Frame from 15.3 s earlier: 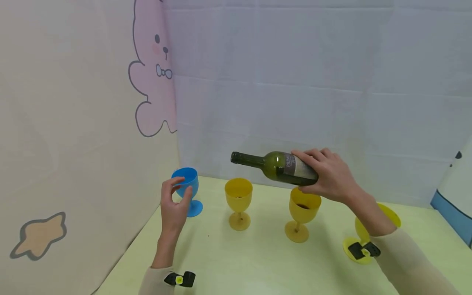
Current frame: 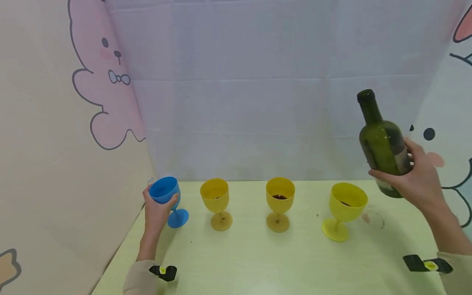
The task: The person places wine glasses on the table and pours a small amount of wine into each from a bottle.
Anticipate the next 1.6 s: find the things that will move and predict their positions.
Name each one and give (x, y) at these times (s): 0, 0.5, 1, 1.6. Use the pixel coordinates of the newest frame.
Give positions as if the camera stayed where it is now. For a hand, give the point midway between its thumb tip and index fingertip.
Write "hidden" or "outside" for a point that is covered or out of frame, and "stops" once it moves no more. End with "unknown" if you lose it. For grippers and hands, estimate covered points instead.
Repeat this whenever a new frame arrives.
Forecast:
green glass wine bottle: (383, 147) (390, 165) (394, 180) hidden
right hand: (382, 155) (388, 173) (389, 185) unknown

